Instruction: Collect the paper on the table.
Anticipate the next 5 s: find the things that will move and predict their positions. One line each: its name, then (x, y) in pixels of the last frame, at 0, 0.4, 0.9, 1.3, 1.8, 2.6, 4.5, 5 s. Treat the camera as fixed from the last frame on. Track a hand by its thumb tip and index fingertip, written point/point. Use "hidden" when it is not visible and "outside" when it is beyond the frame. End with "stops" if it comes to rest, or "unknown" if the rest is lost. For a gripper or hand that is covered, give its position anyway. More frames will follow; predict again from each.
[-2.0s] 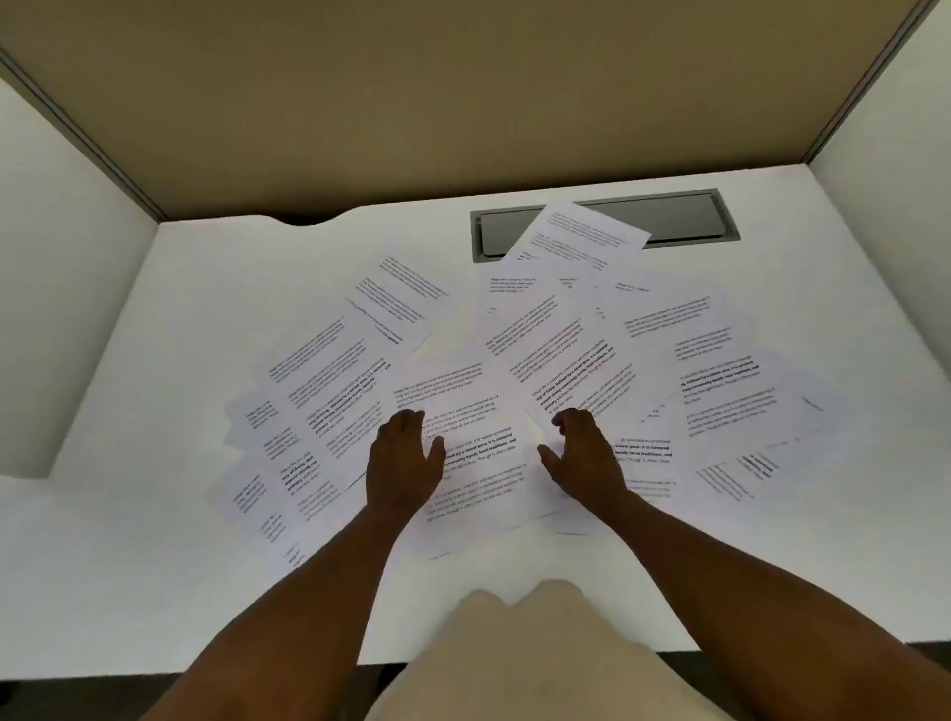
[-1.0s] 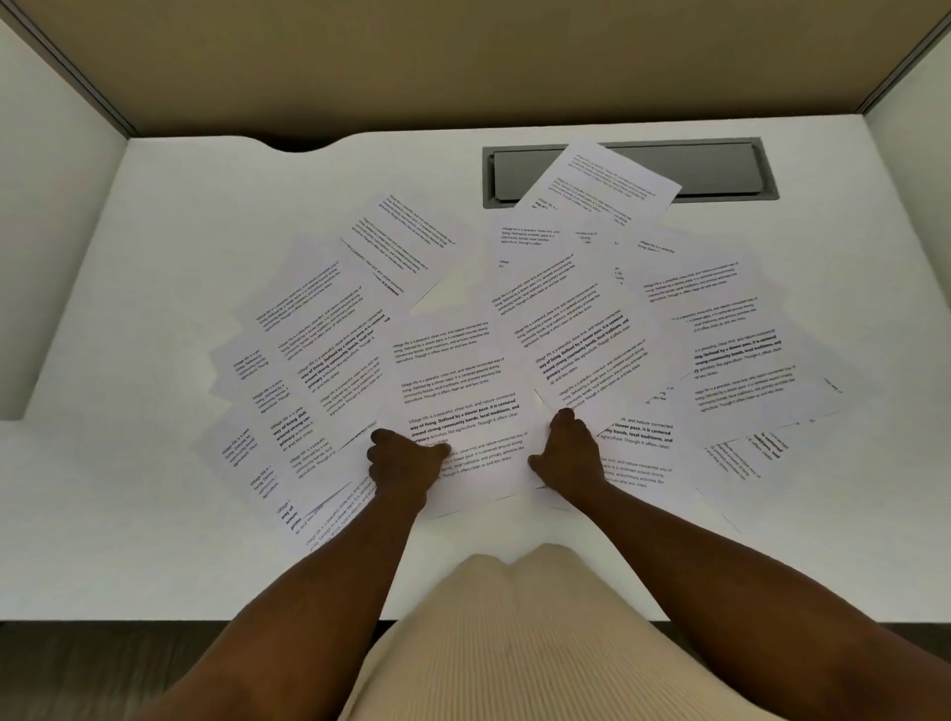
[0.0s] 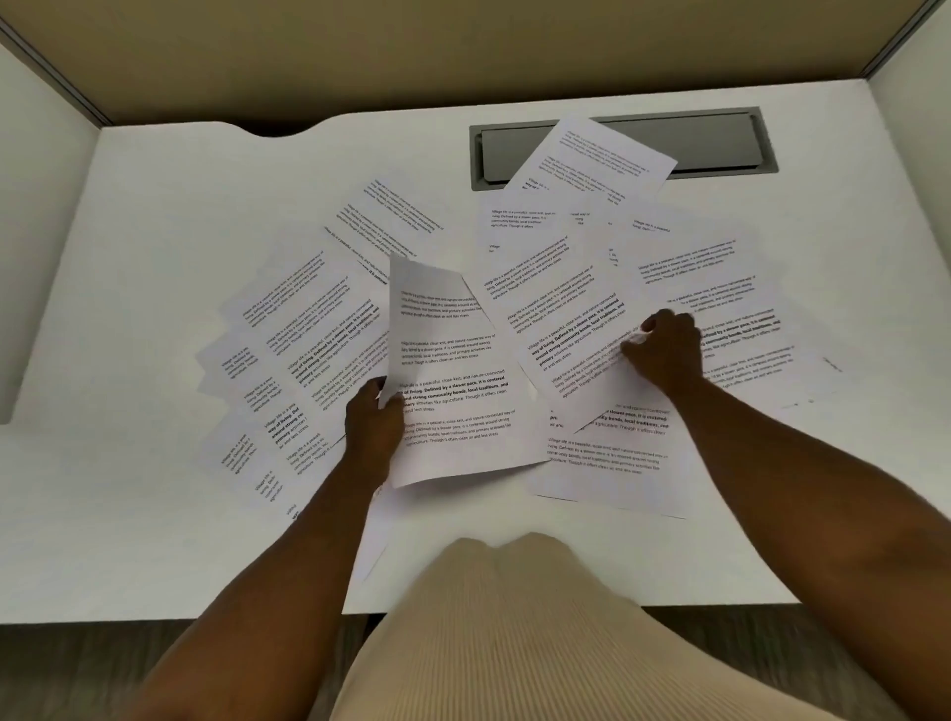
printed paper sheet: (458, 379) (450, 377) (448, 377) (446, 367) (472, 406) (502, 392) (509, 400) hidden
printed paper sheet: (562, 315) (562, 315) (561, 316) (555, 298) (496, 291) (516, 279) (513, 278) (524, 250)
printed paper sheet: (318, 334) (318, 334) (318, 334) (318, 334) (318, 334) (318, 334) (266, 199) (421, 317)
left hand: (397, 397)/(393, 377) (397, 395)/(388, 372) (399, 395)/(387, 376) (395, 385)/(393, 361) (401, 338)/(406, 325) (364, 411)/(334, 405) (138, 136)/(145, 154) (339, 263)/(337, 262)
right hand: (625, 346)/(648, 331) (639, 350)/(695, 322) (635, 336)/(663, 330) (629, 306)/(634, 296) (576, 341)/(572, 330) (575, 368)/(573, 333) (575, 365)/(571, 333) (544, 366)/(534, 340)

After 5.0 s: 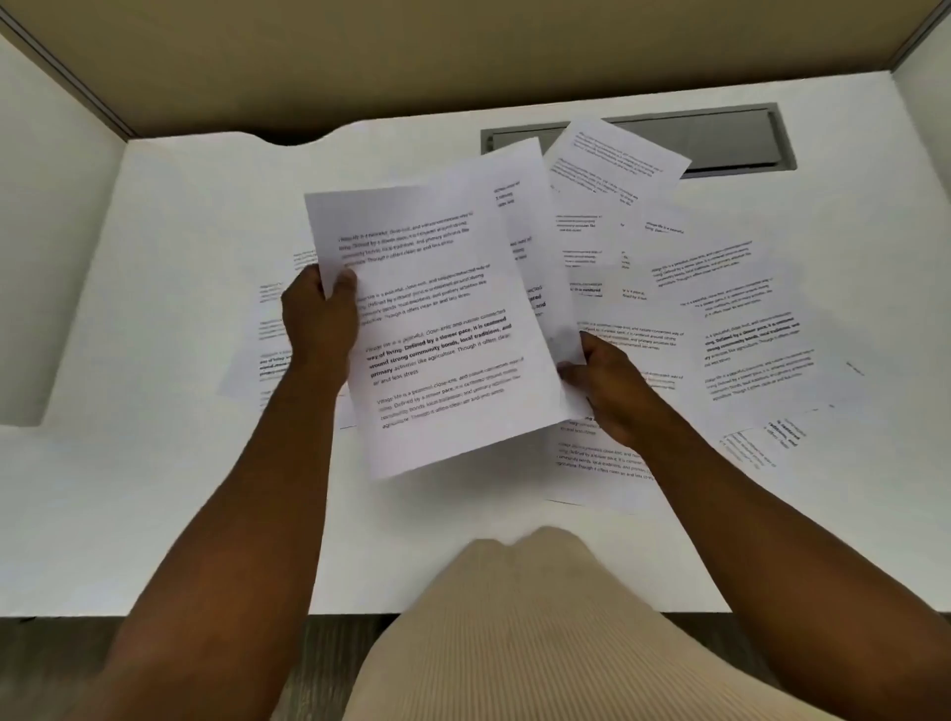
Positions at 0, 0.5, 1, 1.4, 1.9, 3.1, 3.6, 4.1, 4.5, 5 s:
printed paper sheet: (431, 320) (484, 329) (493, 308) (490, 309) (477, 309) hidden hidden hidden hidden hidden
printed paper sheet: (609, 439) (609, 439) (609, 439) (653, 387) (737, 280) (579, 328) (568, 332) stops
left hand: (350, 268)/(349, 267) (419, 307)/(413, 282) (437, 299)/(428, 269) (438, 300)/(428, 270) (424, 300)/(413, 273) (489, 295)/(481, 277) (495, 310)/(484, 292) (497, 306)/(496, 283) stops
right hand: (554, 368)/(544, 342) (577, 372)/(561, 340) (652, 388)/(726, 374) (645, 389)/(721, 376) (736, 276)/(732, 287) (615, 316)/(623, 298) (768, 352)/(769, 344) (793, 372)/(881, 365) (788, 376)/(865, 371) (785, 373)/(843, 386)

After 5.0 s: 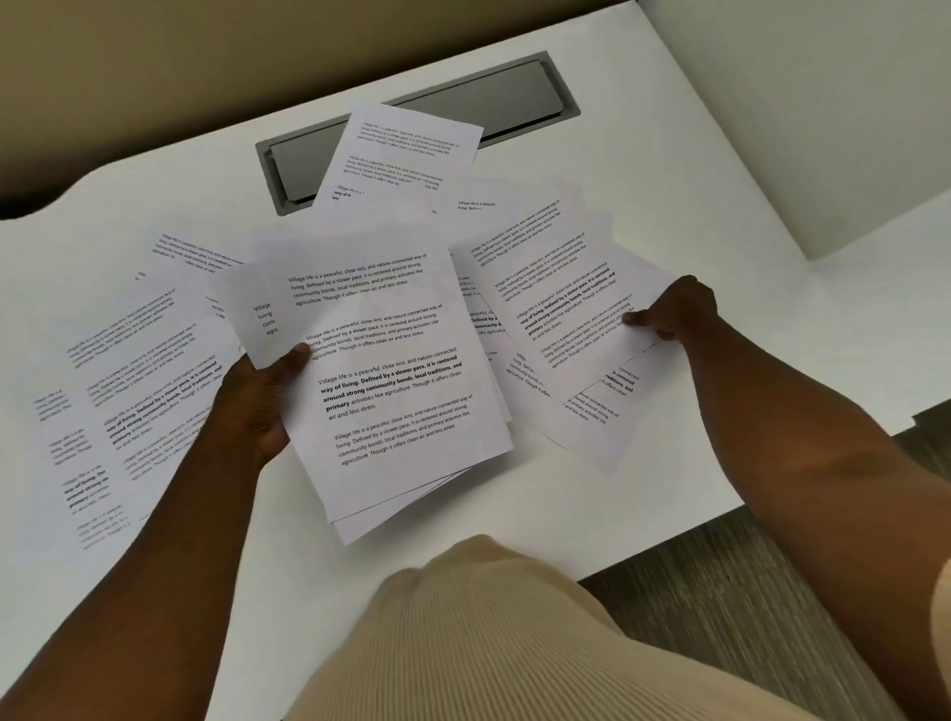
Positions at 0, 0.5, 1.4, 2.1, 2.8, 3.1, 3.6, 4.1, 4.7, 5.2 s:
printed paper sheet: (560, 291) (561, 291) (536, 168) (354, 323) (331, 366) (331, 366) (310, 380) (324, 370) hidden hidden
printed paper sheet: (609, 394) (609, 394) (609, 394) (609, 394) (609, 394) (609, 394) (559, 351) (388, 272) (307, 340) (199, 334)
left hand: (311, 350)/(298, 325) (315, 348)/(303, 322) (297, 349)/(283, 325) (229, 312)/(291, 308) (282, 345)/(281, 326) (282, 341)/(278, 328) (262, 374)/(240, 351) (263, 377)/(251, 354) (267, 345)/(272, 326) (140, 423)/(114, 436)
right hand: (620, 316)/(669, 313) (619, 318)/(671, 300) (612, 219)/(611, 208) (463, 348)/(466, 318) (555, 343)/(572, 337) (610, 368)/(693, 359) (626, 345)/(657, 340) (563, 252)/(559, 242) (417, 330)/(416, 306) (392, 328)/(395, 303)

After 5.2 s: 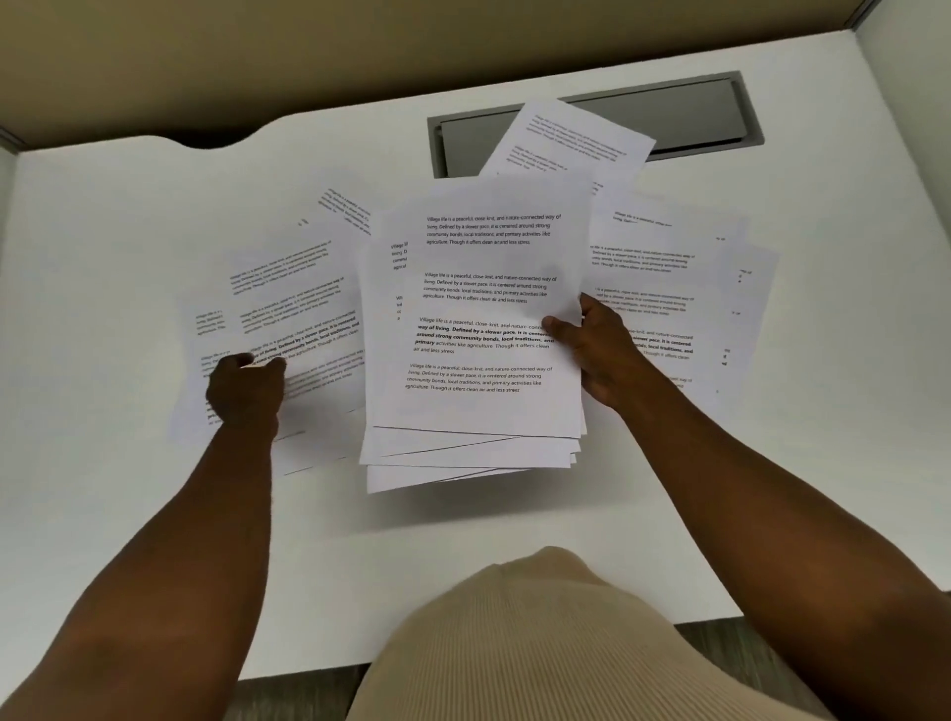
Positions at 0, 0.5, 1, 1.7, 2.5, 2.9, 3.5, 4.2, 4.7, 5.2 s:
printed paper sheet: (483, 309) (452, 311) (430, 323) (428, 320) (424, 330) (434, 330) (438, 325) (441, 332) hidden hidden
printed paper sheet: (300, 330) (300, 330) (293, 330) (286, 326) (264, 359) (266, 357) (259, 358) (204, 247) (372, 215) (411, 322)
printed paper sheet: (208, 342) (208, 342) (208, 342) (208, 342) (291, 459) (295, 455) (302, 453) (347, 429) (404, 399) hidden
left hand: (286, 358)/(259, 364) (304, 373)/(261, 386) (302, 383)/(276, 390) (281, 375)/(258, 381) (259, 413)/(219, 423) (259, 412)/(205, 418) (238, 395)/(218, 399) (192, 254)/(182, 246) (286, 248)/(297, 218) (352, 375)/(343, 337)
right hand: (541, 326)/(544, 301) (532, 326)/(536, 304) (520, 330)/(525, 306) (521, 328)/(528, 305) (520, 333)/(525, 309) (527, 332)/(534, 308) (533, 330)/(537, 306) (529, 333)/(531, 312) (527, 335)/(527, 314) (517, 337)/(517, 313)

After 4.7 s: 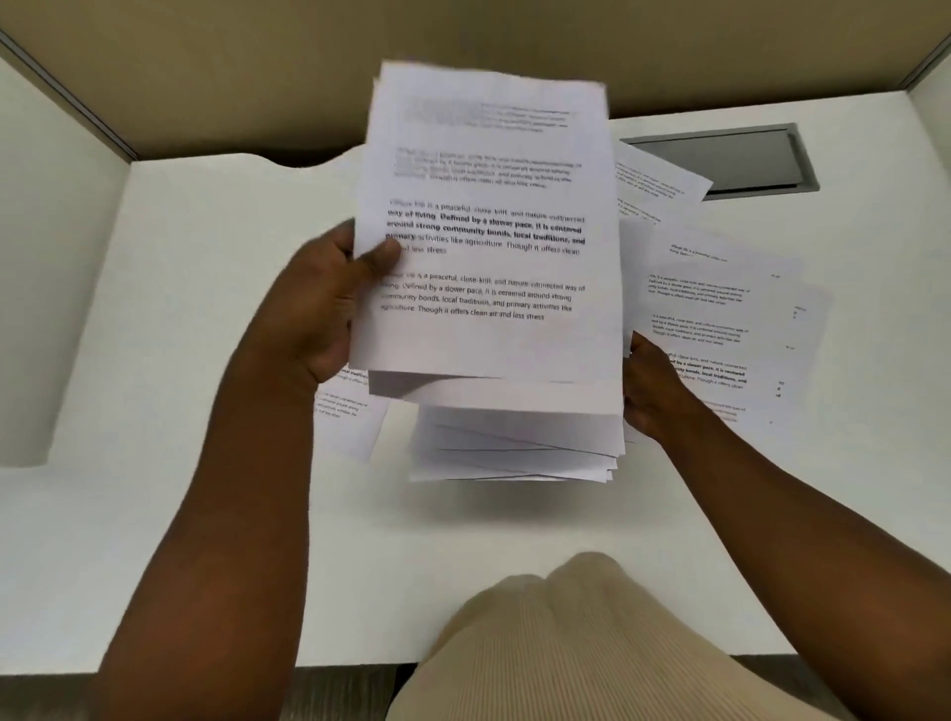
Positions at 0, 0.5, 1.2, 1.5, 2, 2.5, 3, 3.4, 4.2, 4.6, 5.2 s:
printed paper sheet: (484, 226) (484, 330) (493, 342) (509, 323) (511, 299) (509, 304) (518, 307) (519, 307) (542, 336) (555, 332) hidden
printed paper sheet: (376, 234) (376, 234) (376, 234) (376, 234) (376, 234) (396, 166) (406, 129) (356, 268) (329, 265) (435, 214) (603, 415)
printed paper sheet: (342, 404) (342, 404) (342, 404) (342, 404) (342, 404) (342, 404) (342, 404) (342, 404) (412, 368) hidden hidden
left hand: (402, 250)/(411, 226) (422, 376)/(415, 341) (422, 364)/(415, 345) (358, 332)/(340, 325) (379, 280)/(337, 256) (380, 280)/(316, 260) (372, 271)/(342, 270) (325, 357)/(290, 353) (333, 339)/(317, 321) (397, 253)/(379, 214) (486, 368)/(453, 353)
right hand: (588, 352)/(588, 332) (580, 352)/(579, 331) (566, 367)/(569, 348) (582, 357)/(585, 337) (578, 338)/(581, 325) (573, 334)/(580, 325) (582, 335)/(587, 324) (581, 337)/(586, 328) (610, 372)/(618, 358) (618, 374)/(624, 357) (615, 376)/(603, 357)

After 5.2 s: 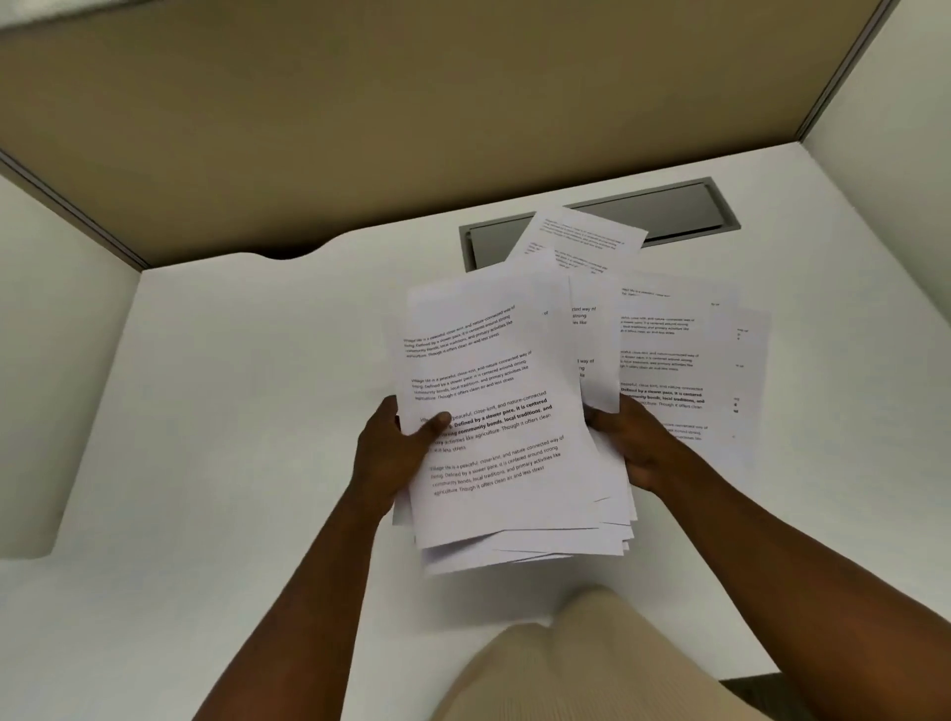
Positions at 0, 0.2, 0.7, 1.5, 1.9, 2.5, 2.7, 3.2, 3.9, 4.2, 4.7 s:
printed paper sheet: (483, 409) (475, 427) (471, 427) (434, 355) (422, 355) (429, 357) (432, 359) (435, 361) (452, 367) (444, 368) hidden
printed paper sheets: (661, 369) (661, 369) (661, 369) (661, 369) (661, 369) (657, 378) (657, 377) (659, 361) (679, 200) (571, 261) (491, 385)
left hand: (453, 411)/(425, 402) (427, 395)/(420, 388) (430, 424)/(430, 401) (395, 378)/(412, 366) (387, 375)/(392, 367) (391, 380)/(399, 370) (394, 380)/(400, 369) (399, 377)/(397, 360) (412, 381)/(409, 360) (419, 361)/(422, 347) (438, 372)/(435, 355)
right hand: (569, 405)/(561, 392) (565, 411)/(551, 397) (594, 340)/(594, 350) (682, 431)/(743, 427) (680, 435)/(751, 430) (681, 434)/(762, 441) (679, 432)/(753, 442) (718, 387)/(730, 392) (777, 246)/(793, 260) (676, 305)/(692, 313) (591, 386)/(601, 387)

